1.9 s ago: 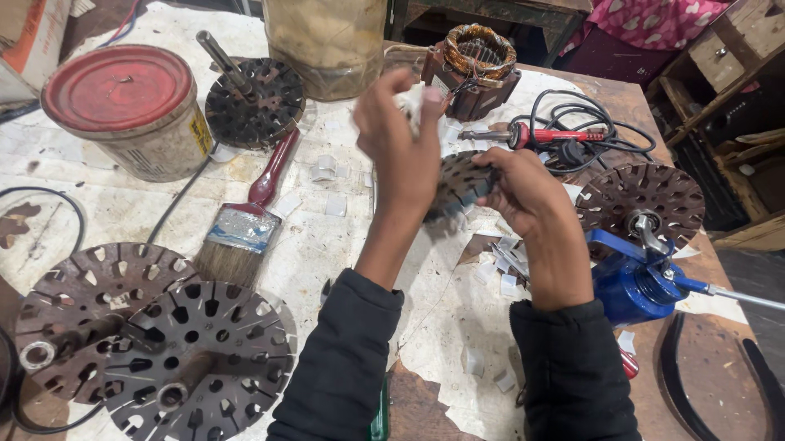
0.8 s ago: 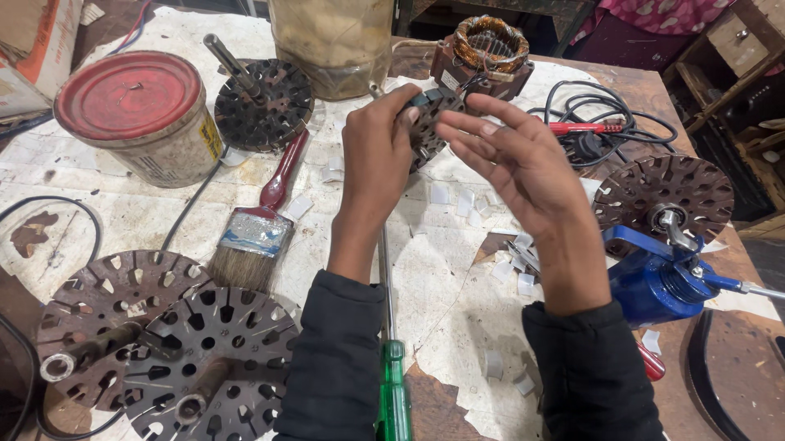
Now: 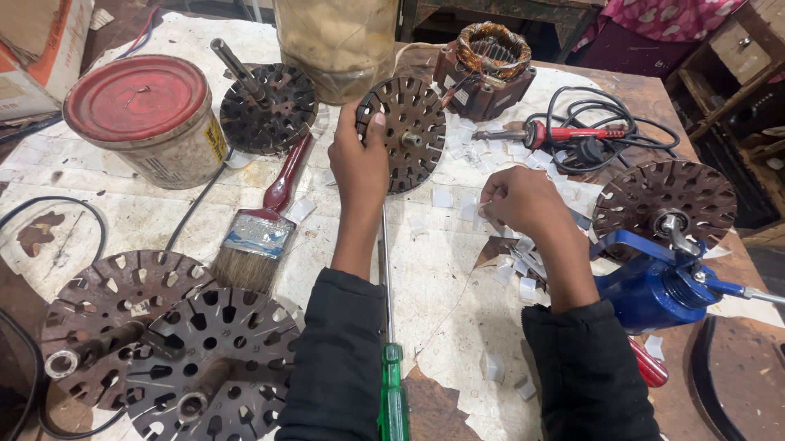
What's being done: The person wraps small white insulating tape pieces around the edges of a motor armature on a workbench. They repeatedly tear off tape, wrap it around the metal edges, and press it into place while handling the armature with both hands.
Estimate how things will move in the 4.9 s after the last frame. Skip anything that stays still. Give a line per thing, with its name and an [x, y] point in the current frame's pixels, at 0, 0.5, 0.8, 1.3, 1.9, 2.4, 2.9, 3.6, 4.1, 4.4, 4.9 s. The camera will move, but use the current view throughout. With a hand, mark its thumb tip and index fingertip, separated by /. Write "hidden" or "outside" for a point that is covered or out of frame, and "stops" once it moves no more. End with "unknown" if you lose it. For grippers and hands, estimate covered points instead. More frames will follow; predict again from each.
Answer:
slotted dark metal armature disc with short shaft: [404, 135] [421, 148] [430, 160] [433, 162] [433, 162] [435, 161] stops
small white insulating strip: [488, 208] [468, 153] [462, 140] [453, 133] [447, 135] [444, 138] [437, 141] [442, 131] [442, 121] [442, 116] [437, 111]
left hand: [378, 119]/[366, 105] [403, 127]/[390, 113] [416, 135]/[412, 122] [430, 145]/[432, 110] [437, 152]/[444, 119] [435, 138]/[437, 138] [431, 132]/[428, 141] [434, 128]/[439, 127] [418, 128]/[426, 118] [417, 125]/[427, 119] [425, 106]/[427, 95]
right hand: [489, 212]/[487, 207] [474, 147]/[474, 140] [471, 138]/[470, 128] [466, 138]/[459, 119] [452, 152]/[450, 123] [450, 147]/[443, 132] [441, 149]/[440, 132] [447, 127]/[443, 127] [447, 122]/[451, 114] [449, 114]/[455, 107] [443, 112]/[452, 109]

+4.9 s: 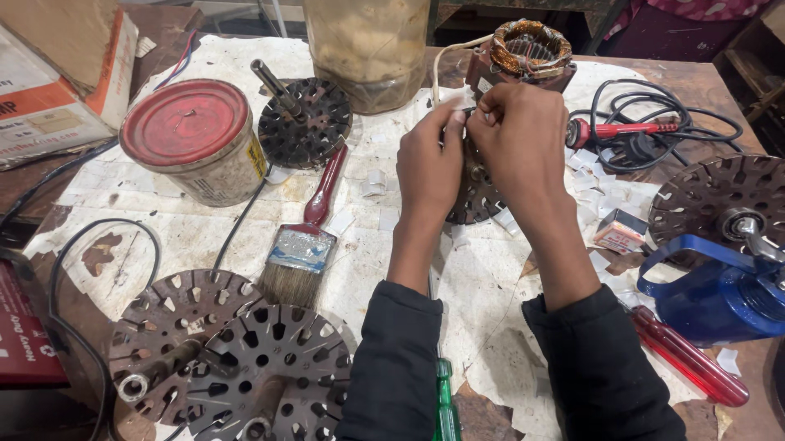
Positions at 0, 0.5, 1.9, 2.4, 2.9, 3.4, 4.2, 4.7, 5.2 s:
left hand: [458, 109]/[459, 97] [470, 104]/[460, 124] [457, 104]/[453, 107] [441, 104]/[458, 104] [442, 107]/[459, 107] [443, 107]/[459, 109] [448, 106]/[465, 108] stops

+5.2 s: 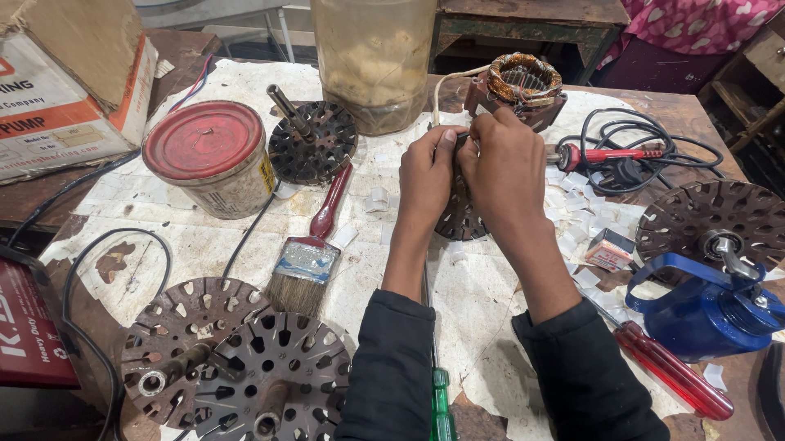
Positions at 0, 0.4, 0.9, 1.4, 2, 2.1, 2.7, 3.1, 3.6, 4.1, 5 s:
left hand: [449, 131]/[463, 129] [446, 131]/[459, 130] [445, 132]/[459, 132] [450, 133]/[463, 130] [454, 133]/[466, 130] [456, 132]/[467, 129] [453, 134]/[463, 130] [449, 134]/[457, 127] [455, 140]/[462, 136] [456, 139]/[463, 135] [469, 138]/[463, 132]
right hand: [469, 142]/[476, 137] [470, 143]/[479, 132] [475, 145]/[479, 133] [477, 145]/[483, 137] [475, 143]/[484, 139] [475, 143]/[484, 137] [471, 138]/[480, 134] [475, 139]/[480, 132] [478, 143]/[482, 135] [478, 143]/[482, 137] [485, 146]/[492, 140]

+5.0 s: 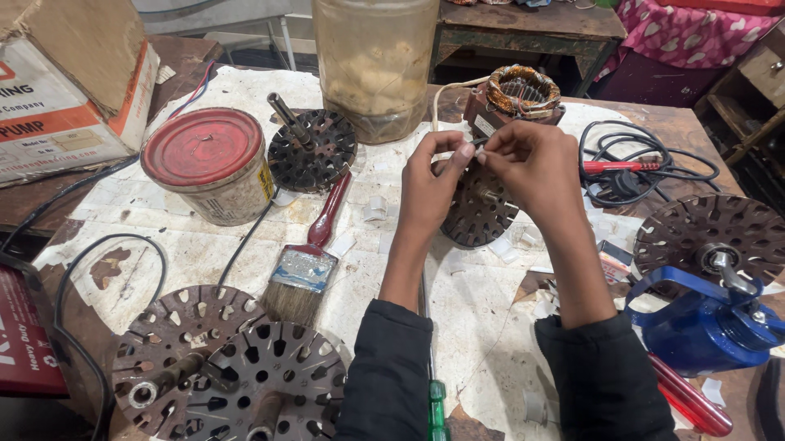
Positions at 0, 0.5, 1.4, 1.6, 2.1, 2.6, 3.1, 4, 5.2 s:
small white insulating strip: [478, 151] [479, 154] [481, 160] [475, 166] [474, 165] [474, 165] [474, 165] [476, 165] [452, 163]
left hand: [468, 148]/[462, 142] [450, 145]/[465, 154] [472, 159]/[481, 158] [463, 156]/[474, 156] [467, 161]/[455, 148] [474, 163]/[451, 157] [471, 162]/[449, 156] [470, 163]/[445, 154] [447, 150]/[440, 152]
right hand: [484, 156]/[491, 151] [479, 172]/[479, 161] [492, 158]/[490, 141] [481, 165]/[488, 141] [479, 162]/[482, 134] [477, 163]/[480, 135] [473, 164]/[482, 140] [480, 172]/[475, 138] [531, 188]/[518, 180]

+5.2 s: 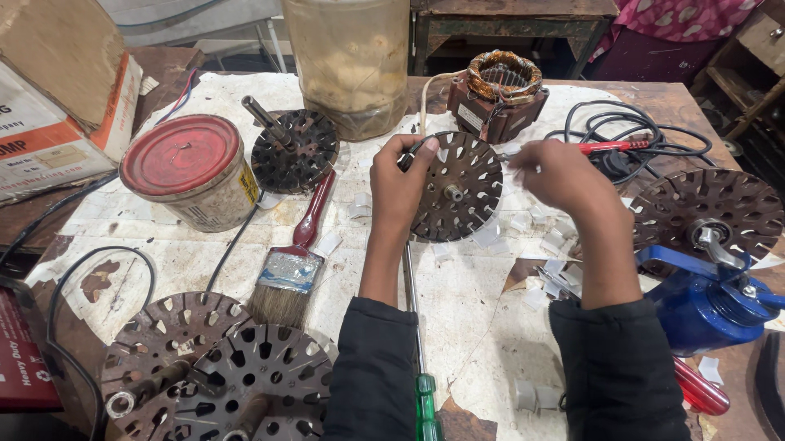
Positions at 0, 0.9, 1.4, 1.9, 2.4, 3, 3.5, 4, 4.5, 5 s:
slotted dark metal armature disc with short shaft: [451, 187] [466, 181] [468, 183] [468, 182] [466, 184] stops
small white insulating strip: [442, 154] [474, 147] [473, 148] hidden hidden hidden hidden hidden [462, 153] [458, 154]
small white insulating strip: hidden [521, 222] [532, 176] [488, 151] [466, 150] [471, 156] [469, 147] [471, 151] [481, 137] [468, 138]
left hand: [435, 142]/[429, 144] [448, 140]/[439, 142] [448, 143]/[444, 118] [484, 171]/[482, 134] [467, 152]/[464, 141] [470, 165]/[469, 147] [461, 151]/[462, 144] [441, 135]/[444, 122] [434, 142]/[443, 139] [429, 146]/[443, 137]
right hand: [524, 174]/[511, 167] [522, 223]/[533, 219] [534, 178]/[531, 172] [491, 147]/[491, 142] [480, 153]/[472, 144] [482, 159]/[479, 152] [473, 156]/[475, 148] [478, 154]/[478, 147] [488, 138]/[490, 136] [472, 136]/[475, 137]

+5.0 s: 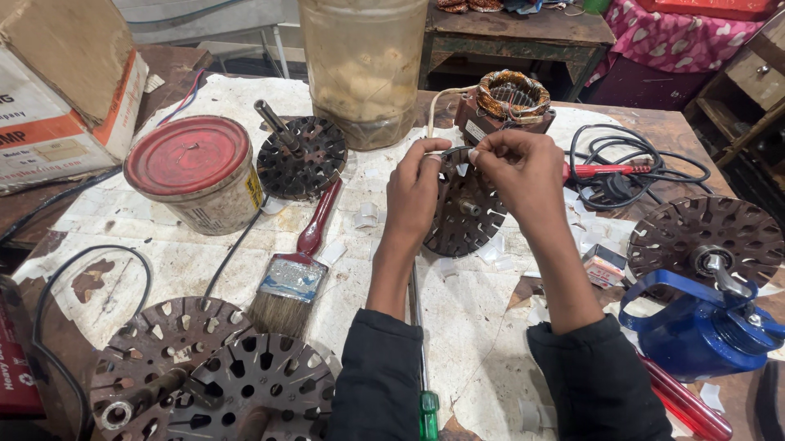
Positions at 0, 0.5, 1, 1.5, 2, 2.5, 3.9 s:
left hand: [433, 160]/[447, 151] [447, 148]/[454, 149] stops

